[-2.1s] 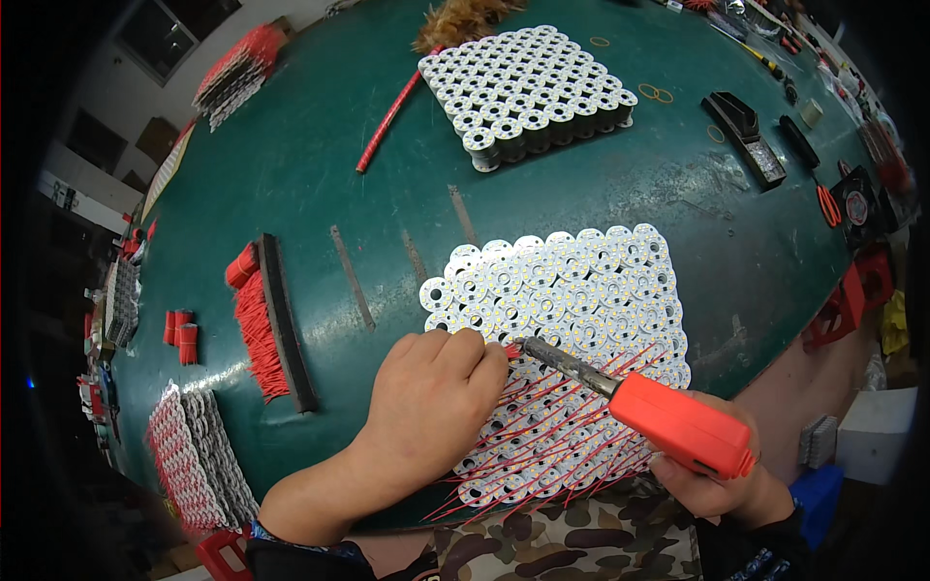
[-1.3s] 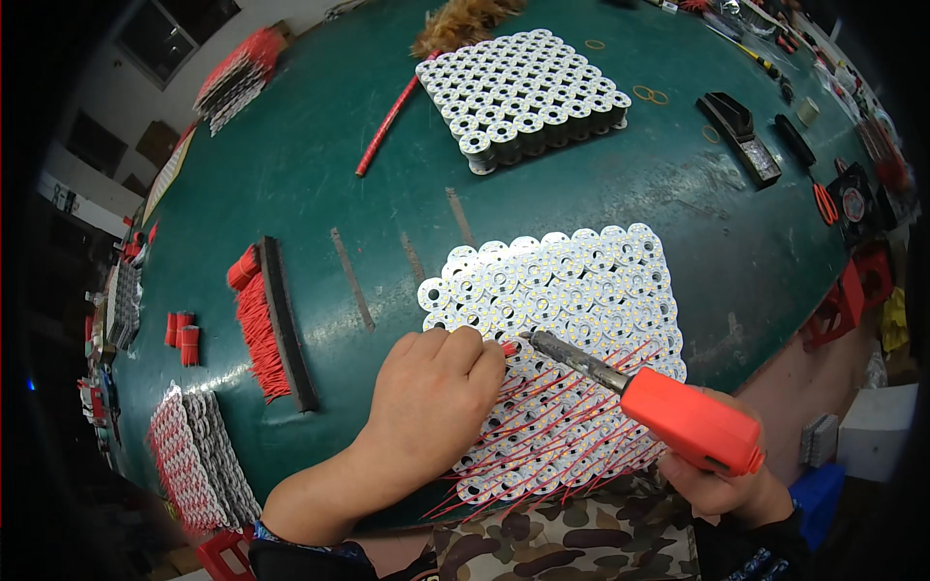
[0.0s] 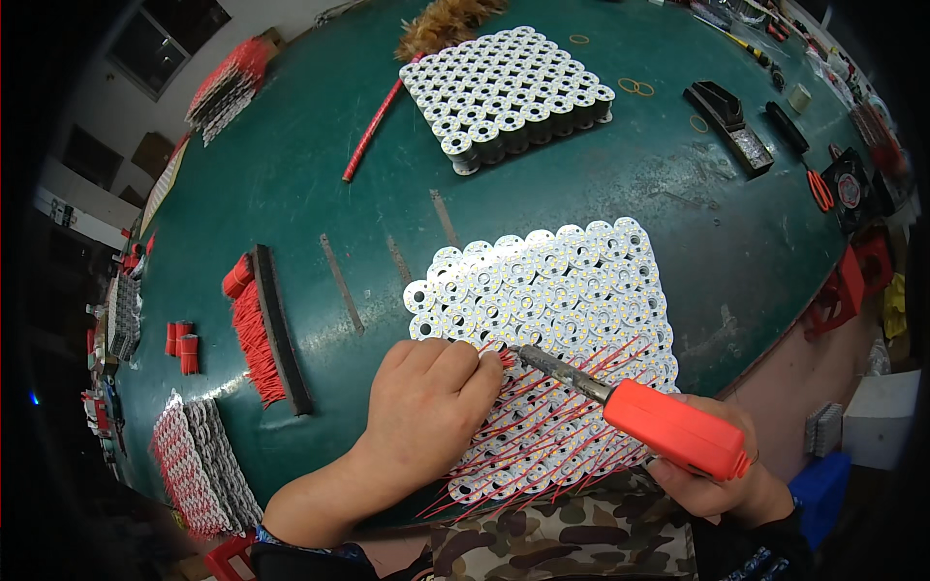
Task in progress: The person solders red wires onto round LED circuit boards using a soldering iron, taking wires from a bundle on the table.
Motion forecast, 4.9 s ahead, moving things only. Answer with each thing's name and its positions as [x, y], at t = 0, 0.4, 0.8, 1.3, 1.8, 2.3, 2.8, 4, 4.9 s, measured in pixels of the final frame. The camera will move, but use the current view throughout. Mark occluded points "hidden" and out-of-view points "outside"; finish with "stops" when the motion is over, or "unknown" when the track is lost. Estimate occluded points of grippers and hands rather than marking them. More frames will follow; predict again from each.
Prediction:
red soldering gun: [651, 418] [670, 411] [676, 409] [653, 418] [645, 419] [644, 420] [657, 417] stops

